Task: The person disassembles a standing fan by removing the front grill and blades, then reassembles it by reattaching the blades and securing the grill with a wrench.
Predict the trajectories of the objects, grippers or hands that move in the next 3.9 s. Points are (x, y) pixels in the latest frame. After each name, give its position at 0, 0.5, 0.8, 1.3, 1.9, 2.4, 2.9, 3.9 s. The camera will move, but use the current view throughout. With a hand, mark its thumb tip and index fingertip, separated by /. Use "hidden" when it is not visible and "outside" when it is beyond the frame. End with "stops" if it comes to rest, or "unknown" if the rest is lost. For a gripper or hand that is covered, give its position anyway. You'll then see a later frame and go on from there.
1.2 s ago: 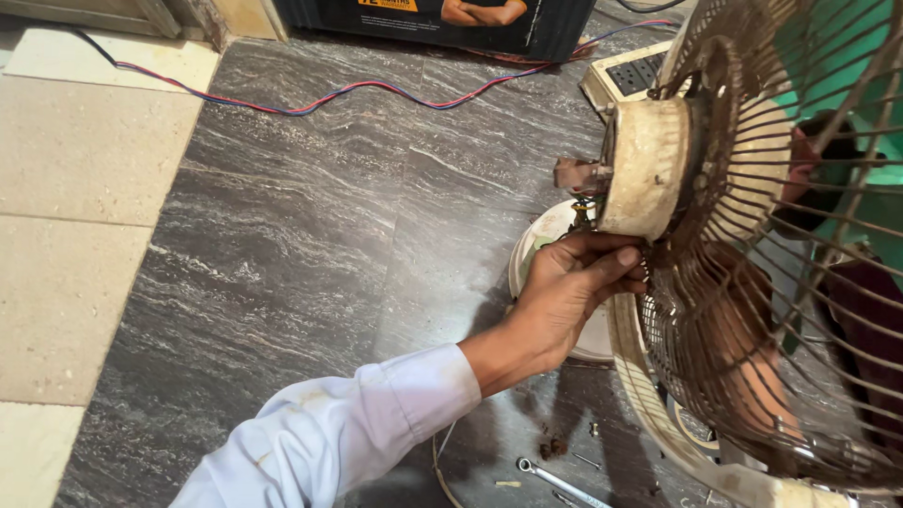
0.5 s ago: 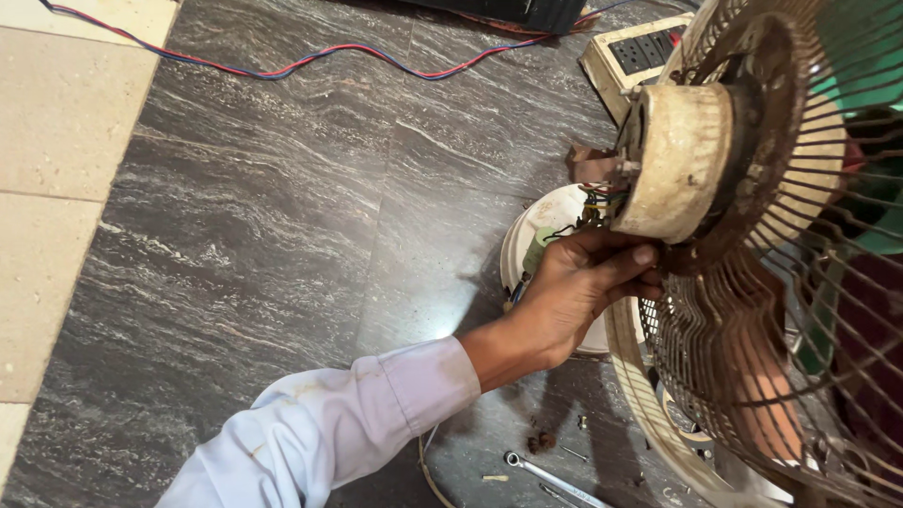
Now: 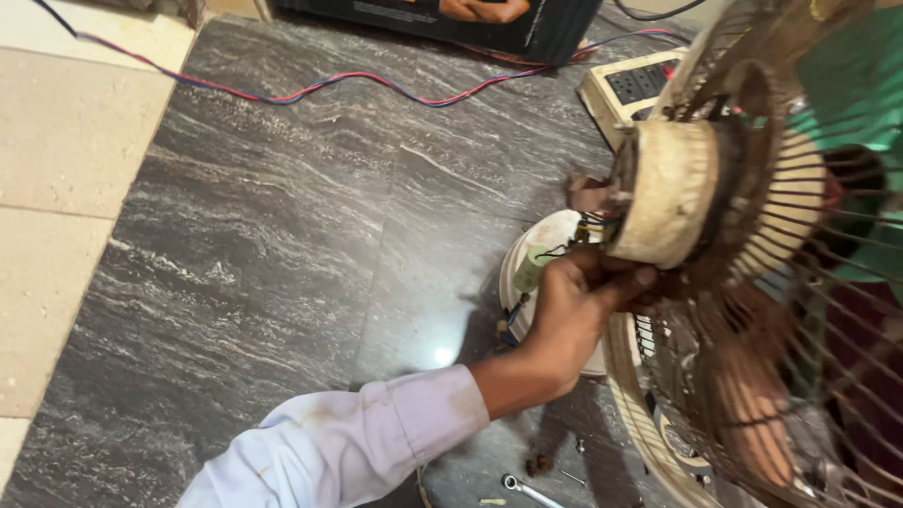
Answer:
rusty fan with wire grill and green blades: (748, 212) (709, 230) (667, 219) (656, 230) (633, 231) (614, 238) (617, 215) (589, 213)
left hand: (648, 274)/(652, 263) (605, 283)/(611, 288) (588, 282)/(595, 281) (603, 341)/(629, 308) (580, 326)/(598, 297) (568, 309)/(586, 302) (545, 307)/(558, 310) (506, 323)/(490, 266)
right hand: (659, 298)/(663, 282) (654, 301)/(659, 282) (629, 312)/(636, 274) (614, 344)/(628, 299) (617, 332)/(617, 324) (618, 401)/(618, 383) (640, 333)/(643, 315) (640, 279)/(647, 271)

